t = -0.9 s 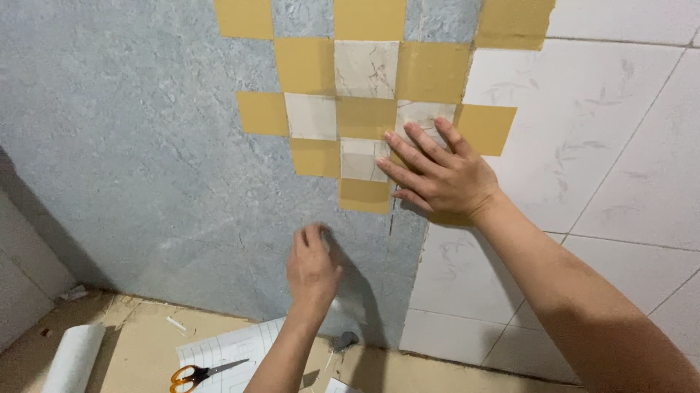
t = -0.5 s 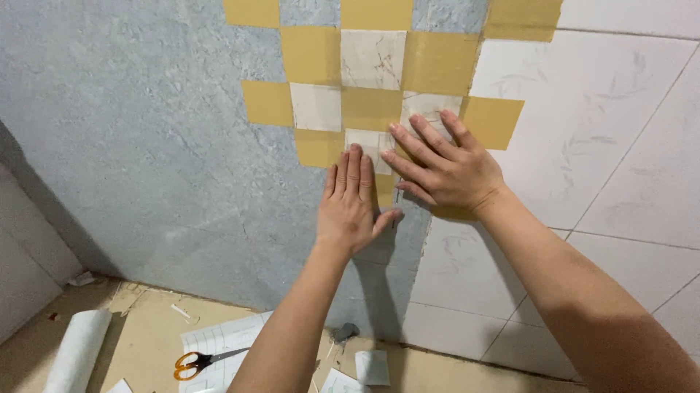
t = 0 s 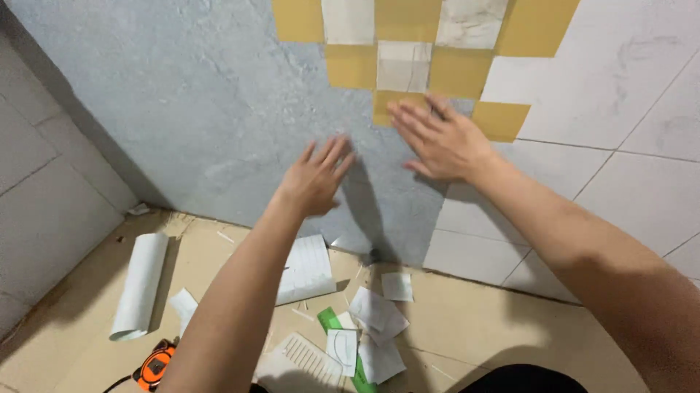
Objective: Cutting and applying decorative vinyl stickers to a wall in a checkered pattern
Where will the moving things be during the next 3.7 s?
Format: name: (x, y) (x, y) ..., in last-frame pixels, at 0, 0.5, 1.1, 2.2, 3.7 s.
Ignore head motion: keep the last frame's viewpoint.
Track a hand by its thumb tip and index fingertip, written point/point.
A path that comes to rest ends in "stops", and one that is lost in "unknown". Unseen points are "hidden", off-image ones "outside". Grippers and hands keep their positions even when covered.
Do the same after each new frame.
white rectangular sticker sheet: (297, 367) (324, 358) (329, 262) (408, 80) (373, 81)
left hand: (333, 211)/(349, 158) (315, 350)/(327, 329) (310, 264)/(310, 261) (394, 124)/(407, 90) (367, 120)/(370, 83)
right hand: (399, 156)/(394, 113) (394, 142)/(380, 91) (385, 199)/(380, 145) (419, 123)/(419, 93) (396, 121)/(383, 86)

